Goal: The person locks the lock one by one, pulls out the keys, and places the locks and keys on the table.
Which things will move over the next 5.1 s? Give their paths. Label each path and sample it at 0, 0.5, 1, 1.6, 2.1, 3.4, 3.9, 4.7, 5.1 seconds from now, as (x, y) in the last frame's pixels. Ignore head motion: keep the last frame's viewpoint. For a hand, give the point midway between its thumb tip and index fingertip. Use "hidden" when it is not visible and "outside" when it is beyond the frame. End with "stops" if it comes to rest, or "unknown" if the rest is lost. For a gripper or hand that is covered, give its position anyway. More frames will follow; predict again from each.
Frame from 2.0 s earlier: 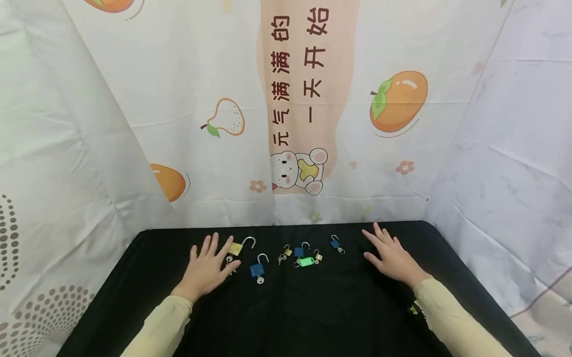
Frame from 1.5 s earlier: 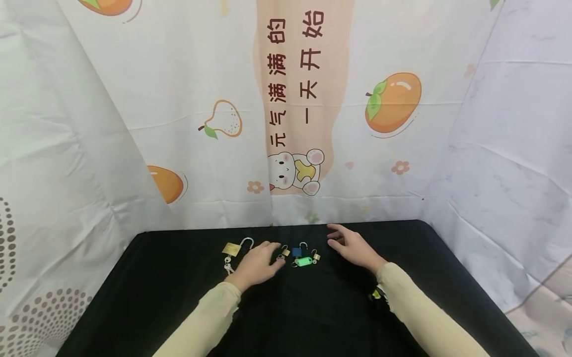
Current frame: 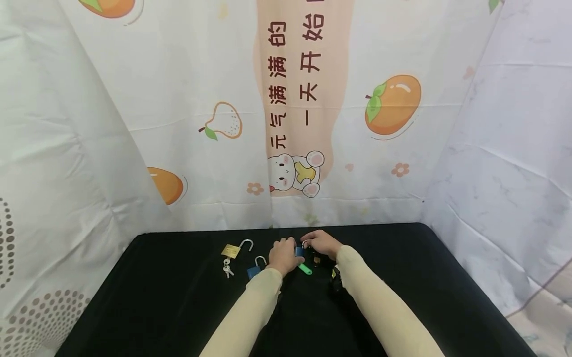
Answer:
medium blue padlock: (299, 252) (298, 248) (295, 244) (293, 258) (294, 257) (293, 251) (292, 250) (294, 239) (293, 240)
key with green tag: (305, 269) (301, 268) (293, 265) (294, 288) (290, 286) (289, 282) (288, 283) (291, 269) (291, 270)
left hand: (305, 256) (304, 253) (303, 255) (302, 268) (303, 266) (295, 262) (296, 260) (297, 253) (296, 256)

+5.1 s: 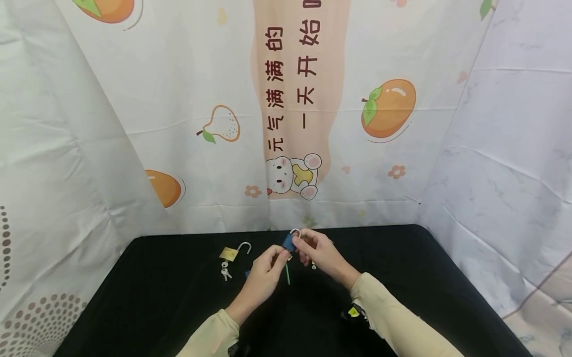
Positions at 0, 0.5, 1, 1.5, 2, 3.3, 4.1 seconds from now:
medium blue padlock: (290, 242) (291, 241) (309, 219) (307, 228) (305, 238) (293, 256) (285, 266)
key with green tag: (288, 272) (288, 271) (291, 297) (287, 318) stops
left hand: (293, 257) (295, 258) (296, 288) (293, 311) (294, 314) (292, 264) (289, 275)
right hand: (298, 244) (297, 243) (313, 222) (313, 230) (311, 237) (298, 256) (291, 265)

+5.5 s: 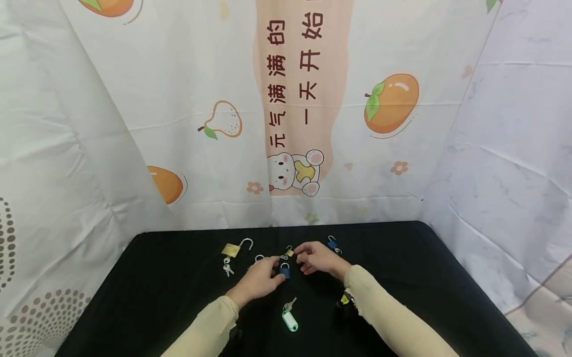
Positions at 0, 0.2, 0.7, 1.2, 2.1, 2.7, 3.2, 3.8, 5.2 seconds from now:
left hand: (287, 269) (289, 261) (294, 262) (293, 262) (292, 261) (285, 263) (297, 268) (300, 263) (298, 264)
right hand: (301, 257) (302, 248) (298, 246) (297, 251) (296, 249) (303, 251) (309, 258) stops

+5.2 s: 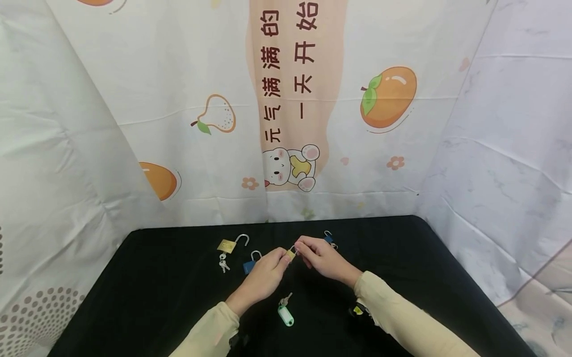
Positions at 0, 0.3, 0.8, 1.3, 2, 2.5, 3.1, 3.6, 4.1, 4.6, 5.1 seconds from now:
small brass padlock: (290, 254) (290, 250) (291, 248) (289, 248) (294, 248) (293, 243) (293, 244) (294, 243) (295, 243) (314, 222) (315, 228)
bunch of small silver keys: hidden hidden hidden hidden hidden hidden hidden hidden hidden (297, 255) (312, 267)
left hand: (294, 260) (294, 258) (294, 255) (293, 255) (299, 256) (298, 254) (298, 254) (299, 254) (299, 255) (303, 264) (318, 275)
right hand: (302, 253) (301, 250) (300, 250) (298, 250) (303, 249) (301, 243) (300, 245) (301, 245) (301, 245) (321, 221) (321, 227)

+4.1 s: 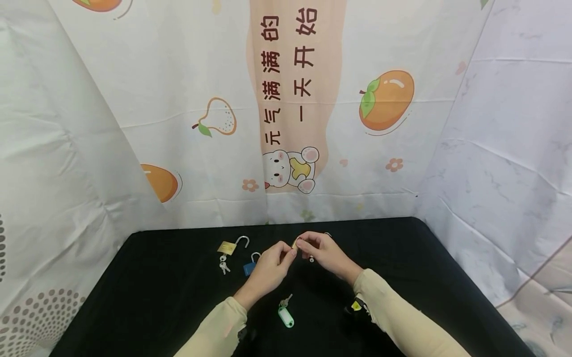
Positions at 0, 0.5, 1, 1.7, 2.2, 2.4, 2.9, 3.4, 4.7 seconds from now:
small brass padlock: (295, 244) (313, 223) (315, 229) (314, 236) (310, 241) (309, 243) (306, 246) (304, 251) (297, 261)
bunch of small silver keys: hidden (296, 255) (311, 268) (321, 280) (311, 287) (305, 289) (302, 289) (300, 285) (300, 285)
left hand: (299, 256) (303, 265) (318, 276) (329, 285) (317, 285) (310, 283) (306, 283) (304, 268) (302, 269)
right hand: (301, 246) (321, 223) (321, 228) (319, 235) (315, 239) (313, 241) (311, 245) (309, 251) (307, 259)

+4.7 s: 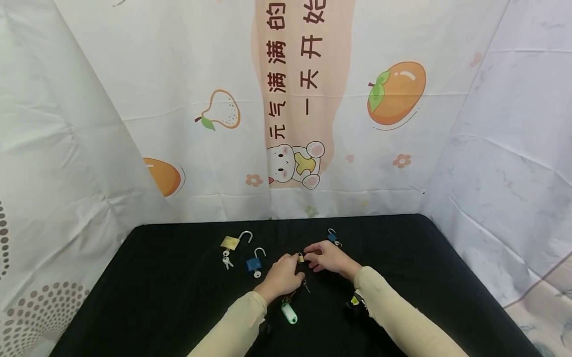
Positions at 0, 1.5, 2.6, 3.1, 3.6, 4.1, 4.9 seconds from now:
large blue padlock with key: (254, 264) (255, 263) (256, 253) (259, 238) (265, 238) (272, 237) (274, 236)
left hand: (306, 266) (259, 270) (262, 257) (267, 237) (274, 238) (281, 238) (281, 236)
right hand: (311, 256) (262, 247) (265, 233) (275, 220) (278, 220) (282, 223) (287, 227)

